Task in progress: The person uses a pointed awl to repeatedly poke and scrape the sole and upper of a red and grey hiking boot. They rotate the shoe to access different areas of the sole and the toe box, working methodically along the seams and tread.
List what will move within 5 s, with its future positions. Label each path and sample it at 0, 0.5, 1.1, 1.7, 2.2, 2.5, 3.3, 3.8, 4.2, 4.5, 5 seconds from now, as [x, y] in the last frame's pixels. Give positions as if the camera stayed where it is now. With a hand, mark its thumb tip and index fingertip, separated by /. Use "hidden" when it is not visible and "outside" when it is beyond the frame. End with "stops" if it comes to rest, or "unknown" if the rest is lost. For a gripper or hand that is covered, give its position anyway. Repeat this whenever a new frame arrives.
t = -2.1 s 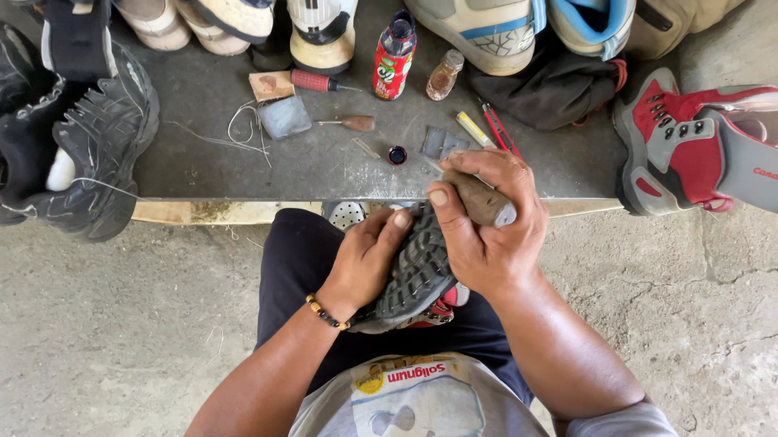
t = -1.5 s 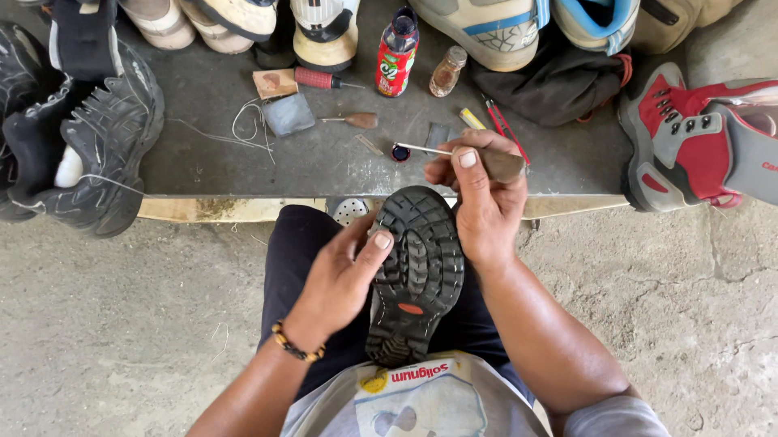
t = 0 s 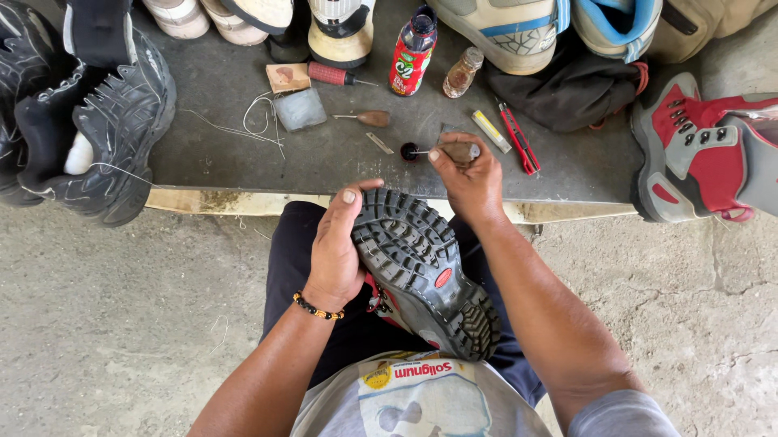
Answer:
red and grey hiking boot with black sole: [423, 274] [421, 277] [417, 277] [417, 279] [418, 279] [418, 280] [410, 270] [412, 270] [410, 274] stops
large awl with brown wooden handle: [451, 152] [471, 258] [460, 261] [460, 252] [461, 252] [462, 254] [459, 153] [490, 179] [444, 259] stops
left hand: [355, 190]/[376, 179] [366, 191]/[385, 180] [367, 193]/[385, 180] [369, 195]/[388, 181] [369, 196]/[389, 182] [368, 197]/[388, 184] [330, 194]/[359, 182] [339, 190]/[365, 180] [341, 191]/[367, 179] stops
right hand: [432, 155]/[445, 141] [444, 260]/[450, 244] [434, 266]/[442, 246] [432, 257]/[441, 235] [430, 256]/[438, 238] [428, 255]/[438, 235] [443, 152]/[454, 140] [469, 176]/[473, 159] [415, 266]/[422, 247] stops

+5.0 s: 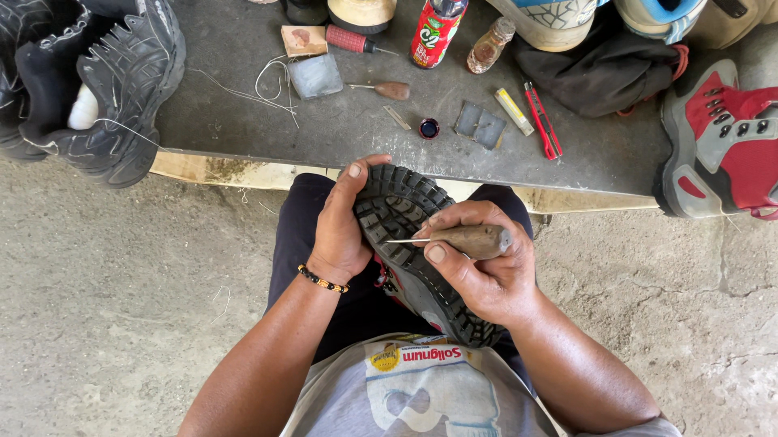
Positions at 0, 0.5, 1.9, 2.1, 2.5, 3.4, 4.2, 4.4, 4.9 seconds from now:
red and grey hiking boot with black sole: [418, 257] [417, 257] [404, 238] [404, 238] [405, 238] [404, 224] stops
large awl with brown wooden handle: [459, 240] [460, 245] [463, 240] [461, 242] [467, 247] [476, 132] [481, 229] [475, 232] [478, 236]
left hand: [360, 169]/[385, 158] [360, 169]/[384, 157] [337, 160]/[364, 153] [336, 159]/[364, 152] [336, 159]/[364, 153] [319, 183]/[324, 161] [327, 177]/[332, 157] stops
right hand: [427, 245]/[437, 228] [427, 250]/[437, 228] [439, 243]/[443, 228] [434, 245]/[440, 230] [439, 250]/[447, 237] [454, 132]/[468, 119] [453, 232]/[458, 219] [446, 236]/[453, 221] [454, 239]/[460, 227]

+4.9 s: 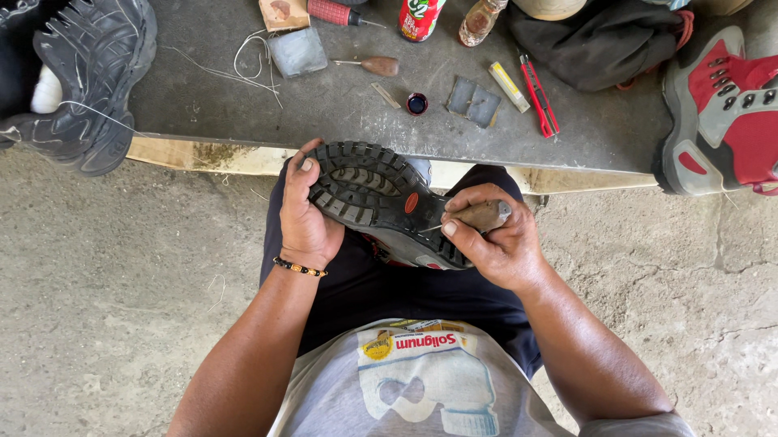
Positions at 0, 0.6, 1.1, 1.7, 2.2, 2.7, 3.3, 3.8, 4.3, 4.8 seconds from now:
large awl with brown wooden handle: [472, 218] [460, 214] [463, 215] [477, 100] [497, 136] [484, 186] [489, 191] [485, 187] [496, 107] [488, 115]
left hand: [312, 162]/[318, 139] [312, 163]/[318, 140] [313, 162]/[317, 140] [313, 191]/[306, 164] [316, 190]/[310, 161] [318, 190]/[310, 160] [318, 189]/[310, 159] [320, 189]/[312, 160] [300, 200]/[290, 176] [330, 198]/[310, 172]
right hand: [446, 222]/[453, 210] [434, 220]/[441, 206] [437, 220]/[443, 205] [457, 95]/[472, 82] [470, 132]/[480, 119] [459, 185]/[467, 171] [460, 190]/[471, 179] [457, 186]/[466, 174] [469, 107]/[482, 90] [460, 112]/[473, 97]

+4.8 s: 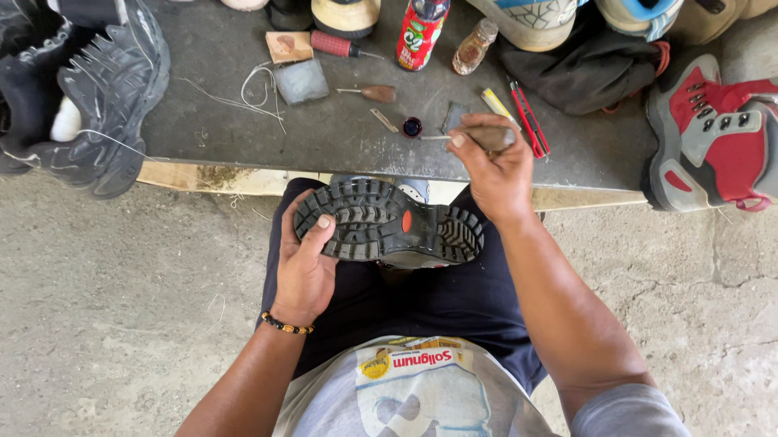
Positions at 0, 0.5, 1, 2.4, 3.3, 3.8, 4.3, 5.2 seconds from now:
large awl with brown wooden handle: [478, 138] [483, 200] [477, 201] [471, 201] [482, 147] [479, 192] [479, 193] [459, 130]
right hand: [452, 136]/[464, 122] [461, 198]/[470, 188] [454, 199]/[463, 188] [448, 201]/[456, 190] [454, 145]/[465, 132] [459, 195]/[466, 184] [460, 196]/[466, 185] [437, 129]/[451, 115]

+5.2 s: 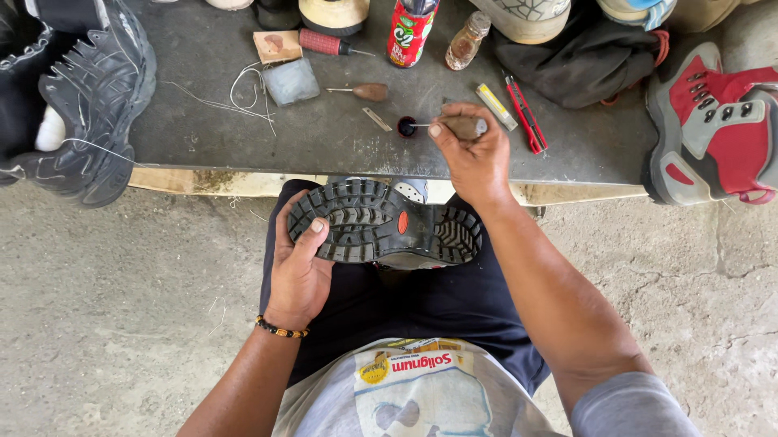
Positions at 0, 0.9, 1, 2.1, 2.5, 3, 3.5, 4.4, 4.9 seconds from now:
large awl with brown wooden handle: [453, 126] [447, 178] [446, 178] [438, 157] [405, 174] [401, 176] [400, 178] [461, 140] [419, 179]
right hand: [432, 126]/[445, 112] [420, 182]/[430, 168] [420, 182]/[430, 167] [410, 158]/[419, 143] [380, 181]/[387, 160] [376, 182]/[384, 163] [374, 184]/[382, 166] [438, 138]/[446, 125] [395, 181]/[406, 163]

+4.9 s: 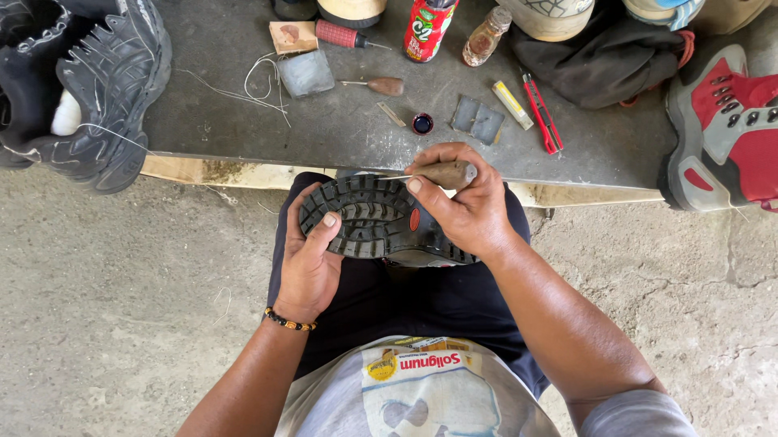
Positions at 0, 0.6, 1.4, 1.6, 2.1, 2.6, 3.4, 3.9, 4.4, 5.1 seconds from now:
red and grey hiking boot with black sole: [393, 221] [392, 221] [390, 222] [393, 222] [396, 221] [394, 222] [375, 236] [377, 235] [396, 222] [393, 221]
large awl with brown wooden handle: [434, 176] [426, 180] [417, 190] [446, 173] [473, 128] [434, 163] [372, 190] [375, 185] [468, 123] [435, 164]
right hand: [410, 178]/[422, 160] [402, 181]/[412, 166] [397, 191]/[398, 173] [416, 174]/[422, 155] [454, 124]/[467, 114] [408, 166]/[418, 144] [355, 195]/[350, 173] [355, 192]/[355, 169] [449, 122]/[462, 107] [406, 163]/[414, 145]

